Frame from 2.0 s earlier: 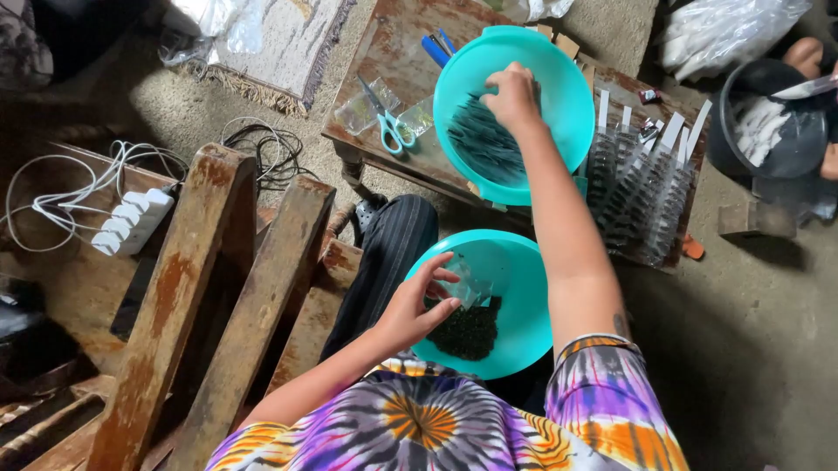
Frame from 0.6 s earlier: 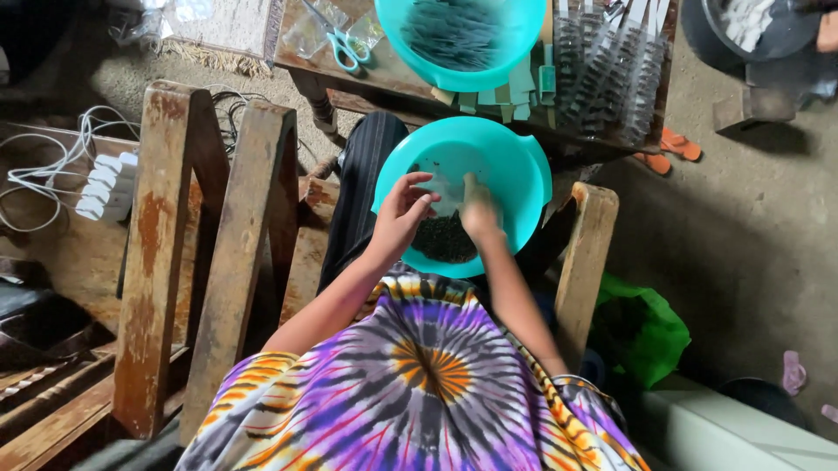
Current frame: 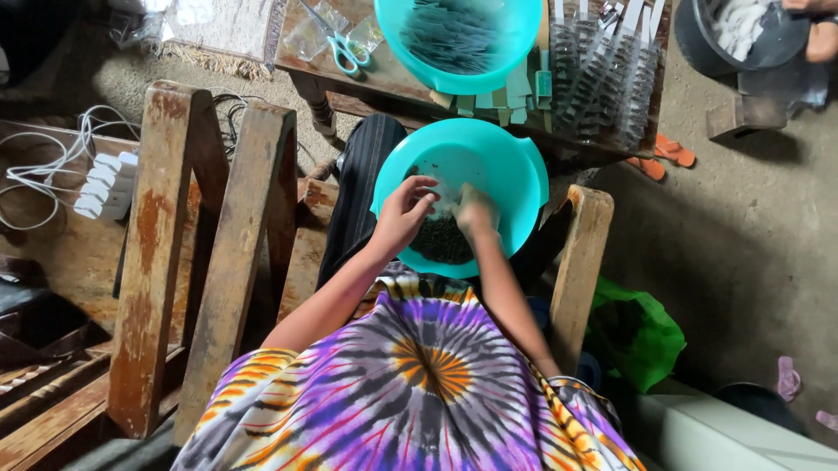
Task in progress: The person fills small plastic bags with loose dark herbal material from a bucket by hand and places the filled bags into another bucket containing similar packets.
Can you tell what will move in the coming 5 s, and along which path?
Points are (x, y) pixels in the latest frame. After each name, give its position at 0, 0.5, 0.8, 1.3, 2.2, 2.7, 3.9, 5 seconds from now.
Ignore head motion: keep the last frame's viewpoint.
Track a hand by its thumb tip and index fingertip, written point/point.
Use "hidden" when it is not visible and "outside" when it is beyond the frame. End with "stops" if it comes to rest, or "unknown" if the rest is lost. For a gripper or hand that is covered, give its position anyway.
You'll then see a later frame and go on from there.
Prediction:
left hand: (433, 196)/(438, 181) (430, 199)/(435, 184) (447, 193)/(422, 164) (447, 191)/(448, 197) (437, 182)/(440, 206) (431, 184)/(436, 207) (434, 189)/(436, 213) (434, 191)/(441, 208)
right hand: (451, 206)/(459, 202) (470, 175)/(474, 169) (462, 186)/(462, 181) (475, 188)/(470, 198) (457, 249)/(465, 240) (454, 228)/(457, 234) (452, 245)/(459, 242) (479, 197)/(482, 197)

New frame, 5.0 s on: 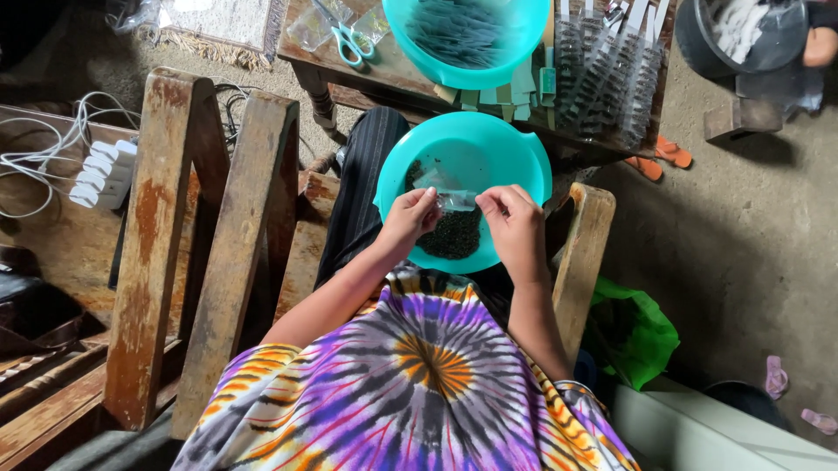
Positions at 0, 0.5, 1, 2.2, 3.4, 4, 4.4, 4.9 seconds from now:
small clear plastic bag: (456, 201) (464, 200) (464, 196) (470, 183) outside hidden hidden hidden
left hand: (434, 190)/(440, 207) (454, 206)/(457, 198) (466, 202)/(468, 193) (466, 187)/(472, 131) (455, 170)/(448, 128) (438, 168)/(441, 146) (419, 179)/(430, 161) (417, 183)/(431, 165)
right hand: (480, 197)/(483, 197) (476, 191)/(476, 192) (465, 185)/(476, 178) (479, 174)/(484, 164) outside outside (489, 113)/(489, 111) (440, 208)/(449, 195)

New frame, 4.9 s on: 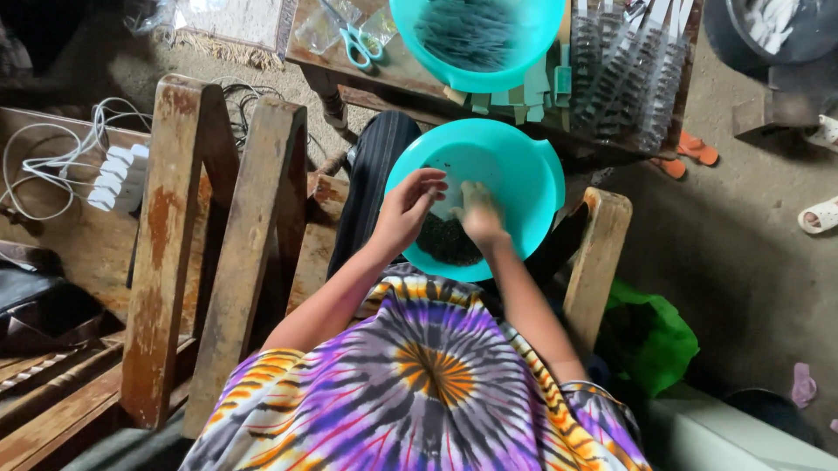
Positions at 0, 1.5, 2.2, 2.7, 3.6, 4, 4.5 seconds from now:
small clear plastic bag: hidden (446, 195) (469, 196) (468, 194) (478, 207) (475, 204) (468, 200)
left hand: (430, 189)/(445, 171) (450, 194)/(447, 175) (459, 195)/(456, 198) (450, 191)/(454, 196) (463, 203)/(465, 212) (456, 198)/(461, 206) (448, 198)/(457, 201)
right hand: (454, 211)/(463, 198) (452, 193)/(461, 189) (487, 190)/(486, 201) (470, 245)/(475, 235) (496, 203)/(498, 199) (500, 205)/(499, 202) (466, 244)/(471, 239)

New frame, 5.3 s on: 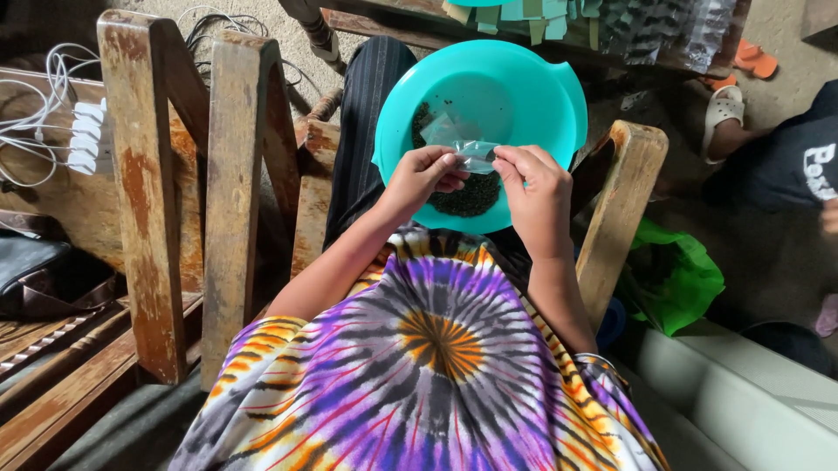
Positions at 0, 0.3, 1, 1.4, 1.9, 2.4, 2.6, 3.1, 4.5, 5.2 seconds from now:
small clear plastic bag: (477, 156) (478, 154) (470, 173) (460, 157) (463, 159) (468, 167) (471, 166) (465, 162) (487, 144) (479, 150)
left hand: (453, 155)/(461, 153) (455, 158)/(463, 150) (470, 180)/(469, 156) (452, 163)/(449, 155) (457, 172)/(450, 170) (468, 184)/(458, 170) (465, 181)/(456, 164) (468, 178)/(464, 140) (474, 161)/(475, 112) (463, 160)/(461, 153)
right hand: (495, 158)/(495, 152) (491, 161)/(497, 156) (476, 170)/(476, 174) (486, 167)/(485, 167) (482, 174)/(483, 172) (471, 166)/(472, 153) (470, 180)/(490, 141) (480, 163)/(486, 164) (492, 161)/(489, 166) (457, 199)/(467, 195)

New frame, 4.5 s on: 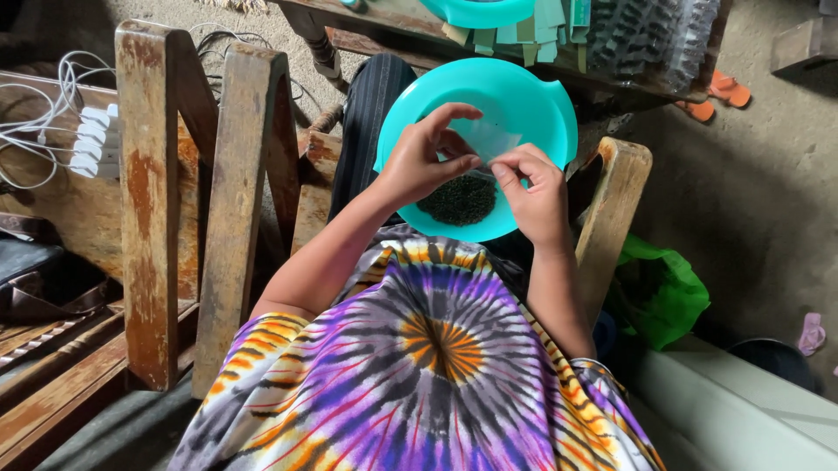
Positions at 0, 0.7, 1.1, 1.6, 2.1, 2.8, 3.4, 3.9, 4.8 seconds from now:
small clear plastic bag: (491, 147) (483, 153) (477, 158) (478, 170) (483, 169) (486, 169) (473, 170) (488, 156) (473, 170)
left hand: (479, 162)/(480, 116) (467, 162)/(466, 156) (459, 153)/(464, 154) (460, 165)/(460, 158) (464, 171)/(461, 165) (473, 174)/(472, 166) (479, 177)/(480, 165) (483, 168)/(481, 137) (466, 177)/(471, 132)
right hand: (495, 162)/(492, 167) (457, 206)/(467, 202) (473, 196)/(475, 195) (461, 202)/(467, 206) (501, 168)/(506, 167) (505, 167)/(498, 153) (480, 168)/(487, 167) (493, 167)/(495, 166) (481, 169)/(482, 170)

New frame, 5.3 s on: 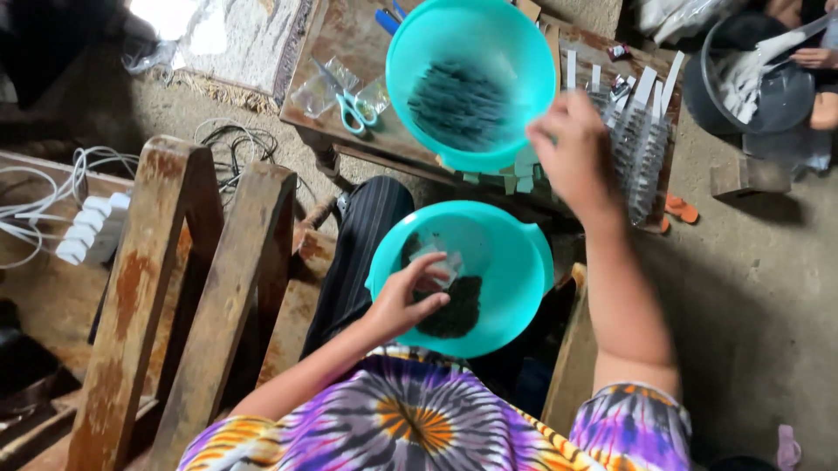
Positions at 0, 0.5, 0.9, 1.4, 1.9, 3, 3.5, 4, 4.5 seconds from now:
small clear plastic bag: (530, 133) (491, 72) (469, 72) (471, 82) hidden hidden hidden hidden hidden
left hand: (448, 300)/(447, 254) (437, 288)/(438, 252) (433, 284)/(435, 250) (437, 292)/(440, 256) (422, 282)/(427, 251) (423, 300)/(430, 277) (415, 292)/(421, 269) (422, 287)/(424, 265) (444, 271)/(446, 265)
right hand: (529, 130)/(533, 132) (496, 64)/(495, 71) (482, 58)/(480, 68) (472, 89)/(470, 77) (519, 154)/(518, 154) (440, 278)/(454, 256) (450, 283)/(456, 258) (449, 273)/(462, 271) (466, 276)/(469, 270)

